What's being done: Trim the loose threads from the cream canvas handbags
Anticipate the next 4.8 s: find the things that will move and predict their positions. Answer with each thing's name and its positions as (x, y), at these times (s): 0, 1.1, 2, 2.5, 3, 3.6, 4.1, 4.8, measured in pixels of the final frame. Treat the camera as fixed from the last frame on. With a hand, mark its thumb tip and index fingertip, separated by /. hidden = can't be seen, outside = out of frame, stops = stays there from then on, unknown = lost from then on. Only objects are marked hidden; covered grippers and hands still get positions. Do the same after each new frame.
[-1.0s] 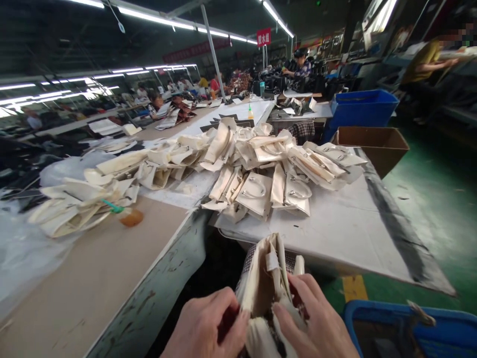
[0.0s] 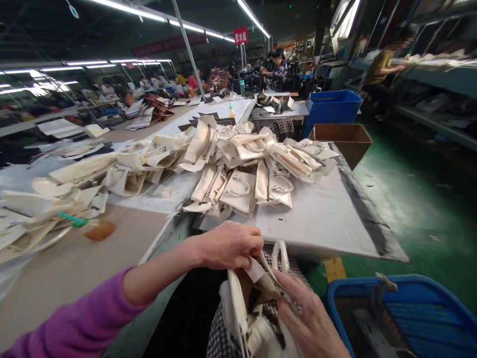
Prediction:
cream canvas handbag: (257, 303) (267, 293) (270, 288) (260, 282) (266, 283) (267, 285) (269, 294) (266, 294)
left hand: (246, 265)/(249, 260) (259, 268)/(252, 268) (265, 241)/(257, 245) (260, 251)/(261, 244) (267, 242)/(260, 241) (271, 239)/(265, 239) (271, 242)/(263, 242) (273, 246)/(265, 246)
right hand: (279, 297)/(265, 273) (286, 271)/(283, 270) (290, 269)/(284, 260) (275, 266)/(280, 265) (281, 260)/(286, 270) (284, 257)/(289, 268) (282, 271)/(274, 257) (273, 265)/(268, 249)

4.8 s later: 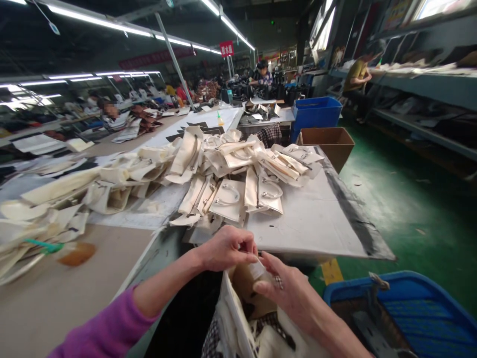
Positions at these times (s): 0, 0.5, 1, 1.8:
cream canvas handbag: (251, 313) (248, 309) (247, 311) (242, 323)
left hand: (257, 260)/(249, 260) (241, 269)/(247, 261) (244, 270)/(244, 265) (238, 282)/(237, 269)
right hand: (258, 280)/(255, 263) (257, 266)/(244, 255) (257, 270)/(247, 261) (239, 272)/(230, 272)

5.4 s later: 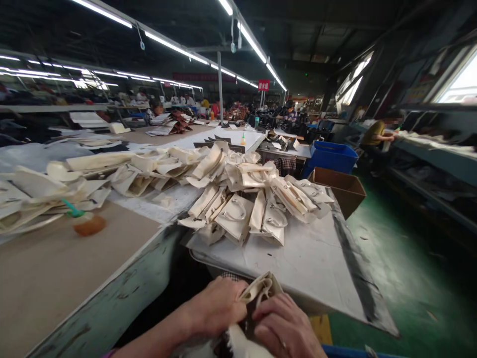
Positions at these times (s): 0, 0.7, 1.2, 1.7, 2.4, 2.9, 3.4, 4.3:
cream canvas handbag: (252, 323) (258, 354) (262, 324) (263, 316) (263, 348) (253, 344) (247, 345) (251, 340)
left hand: (243, 308)/(247, 315) (243, 320)/(246, 319) (243, 326)/(247, 318) (237, 324)/(244, 313) (241, 320)/(246, 319) (233, 319)/(240, 319) (231, 316)/(251, 288) (268, 292)/(268, 294)
right hand: (259, 333)/(256, 341) (264, 305)/(276, 310) (282, 318)/(274, 302) (286, 312)/(281, 309) (286, 305)/(276, 297) (272, 291)/(271, 298) (268, 301)/(266, 309) (284, 308)/(279, 312)

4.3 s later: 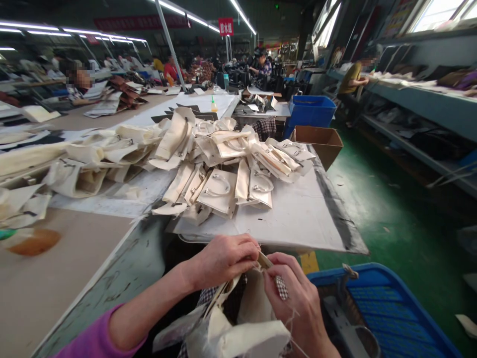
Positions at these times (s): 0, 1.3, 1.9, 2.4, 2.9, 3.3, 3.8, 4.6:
cream canvas handbag: (242, 316) (254, 308) (258, 304) (257, 305) (257, 303) (259, 303) (258, 305) (245, 309)
left hand: (255, 264)/(256, 265) (265, 257)/(267, 264) (269, 254)/(269, 262) (270, 257)/(267, 261) (269, 254)/(262, 256) (274, 258)/(264, 247) (270, 267)/(266, 238) (243, 280)/(258, 275)
right hand: (274, 274)/(268, 280) (272, 269)/(274, 264) (279, 263)/(275, 270) (278, 265)/(277, 271) (277, 263)/(278, 273) (274, 265)/(282, 259) (268, 257)/(263, 250) (269, 269)/(256, 268)

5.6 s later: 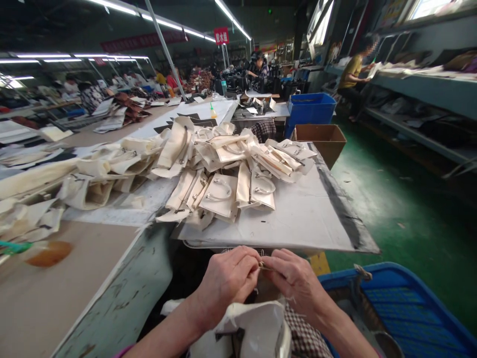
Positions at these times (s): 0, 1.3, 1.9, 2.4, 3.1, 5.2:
cream canvas handbag: (250, 318) (235, 347) (236, 341) (234, 344) (237, 333) (236, 320)
left hand: (254, 268)/(257, 274) (224, 321)/(223, 311) (224, 311)/(223, 313) (213, 324)/(218, 319) (205, 317)/(205, 325) (227, 281)/(226, 268)
right hand: (264, 268)/(262, 277) (257, 274)/(253, 277) (257, 283)/(248, 281) (257, 287)/(248, 281) (259, 282)/(251, 275) (256, 327)/(268, 304)

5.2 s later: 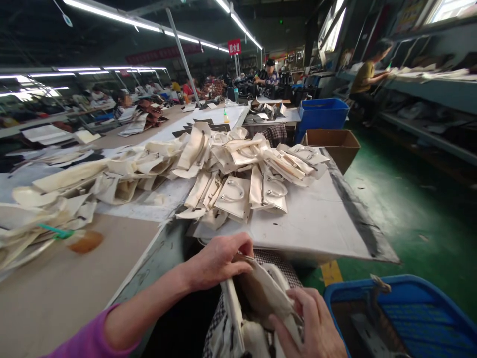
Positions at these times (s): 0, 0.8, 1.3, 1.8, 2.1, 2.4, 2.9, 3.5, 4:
cream canvas handbag: (259, 308) (255, 318) (251, 312) (250, 308) (249, 309) (252, 303) (249, 291) (251, 296) (251, 298)
left hand: (250, 272)/(249, 261) (247, 263)/(250, 262) (243, 266)/(246, 266) (245, 265)/(248, 267) (248, 262)/(247, 266) (239, 258)/(243, 252) (240, 246)/(243, 248) (240, 247)/(242, 253) (240, 250)/(242, 257)
right hand: (278, 317)/(288, 298) (270, 305)/(263, 283) (271, 298)/(260, 285) (264, 287)/(251, 272) (266, 278)/(253, 272) (265, 273)/(257, 281) (260, 264)/(258, 277) (259, 269)/(255, 275) (262, 268)/(257, 275)

